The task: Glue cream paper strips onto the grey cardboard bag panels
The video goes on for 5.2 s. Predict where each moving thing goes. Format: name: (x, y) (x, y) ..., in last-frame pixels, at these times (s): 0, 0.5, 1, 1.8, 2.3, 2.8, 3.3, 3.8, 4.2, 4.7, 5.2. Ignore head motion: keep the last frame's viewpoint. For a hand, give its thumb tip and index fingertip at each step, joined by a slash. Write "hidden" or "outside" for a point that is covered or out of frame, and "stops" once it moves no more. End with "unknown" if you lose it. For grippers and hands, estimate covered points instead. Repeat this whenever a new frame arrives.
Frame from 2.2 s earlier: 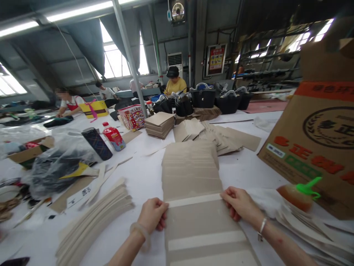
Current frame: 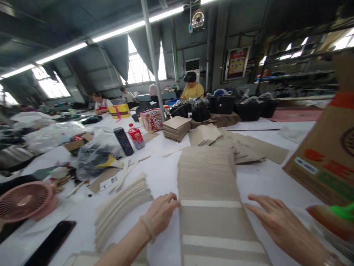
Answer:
wide cream paper strip: hidden (121, 197) (125, 198) (121, 201) (139, 197) (209, 222) (212, 232) (209, 219) stops
left hand: (168, 208)/(179, 207) (139, 203)/(139, 201) (141, 198)/(140, 197) (139, 199)/(138, 197) (155, 194)/(154, 198) (187, 221)/(179, 228) (189, 225)/(179, 237) (189, 214)/(179, 227) unknown

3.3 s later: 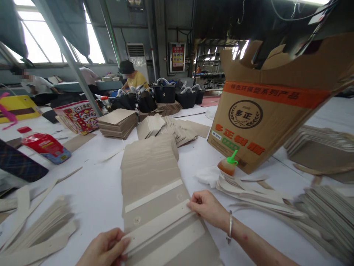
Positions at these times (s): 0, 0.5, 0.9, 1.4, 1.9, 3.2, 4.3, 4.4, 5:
wide cream paper strip: (158, 225) (156, 211) (156, 210) (156, 210) (156, 210) (159, 208) stops
bunch of grey cardboard panels with cream strips: (169, 239) (169, 239) (169, 239) (169, 239) (169, 239) (169, 239) (169, 239) (169, 239) outside
left hand: (133, 234)/(124, 253) (134, 220)/(125, 239) unknown
right hand: (189, 205)/(194, 211) (186, 194)/(188, 200) (186, 193)/(188, 199) (186, 193)/(188, 199) (186, 193)/(188, 199) (182, 193)/(190, 201) (176, 208)/(163, 207) (182, 205)/(168, 205) (216, 256)/(213, 250)

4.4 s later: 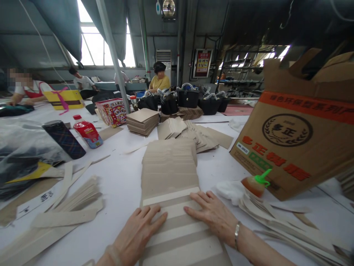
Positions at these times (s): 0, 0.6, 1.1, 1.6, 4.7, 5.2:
bunch of grey cardboard panels with cream strips: (180, 234) outside outside outside hidden outside
left hand: (146, 228)/(169, 216) outside outside outside unknown
right hand: (198, 214)/(184, 210) outside outside outside unknown

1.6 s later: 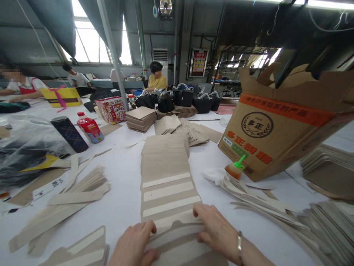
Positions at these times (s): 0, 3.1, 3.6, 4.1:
bunch of grey cardboard panels with cream strips: (176, 229) hidden outside outside

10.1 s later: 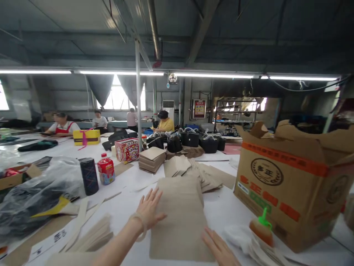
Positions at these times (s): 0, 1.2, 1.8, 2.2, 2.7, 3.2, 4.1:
plain grey cardboard panel: (178, 235) outside outside outside outside outside outside
left hand: (164, 216)/(162, 192) outside outside outside outside outside outside

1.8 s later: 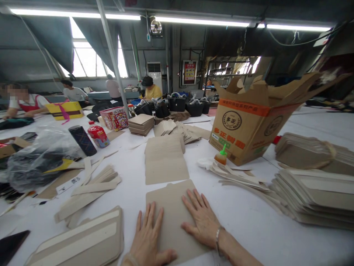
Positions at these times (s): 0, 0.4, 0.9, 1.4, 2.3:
plain grey cardboard panel: (176, 220) (175, 225) (177, 229) (175, 212) (182, 214)
left hand: (175, 257)/(162, 210) outside/(155, 225) (169, 265)/(154, 223) (158, 221)/(152, 199) (161, 205)/(156, 189)
right hand: (183, 227)/(183, 198) (192, 236)/(190, 203) (195, 241)/(194, 209) (193, 210)/(192, 192) (188, 191)/(185, 179)

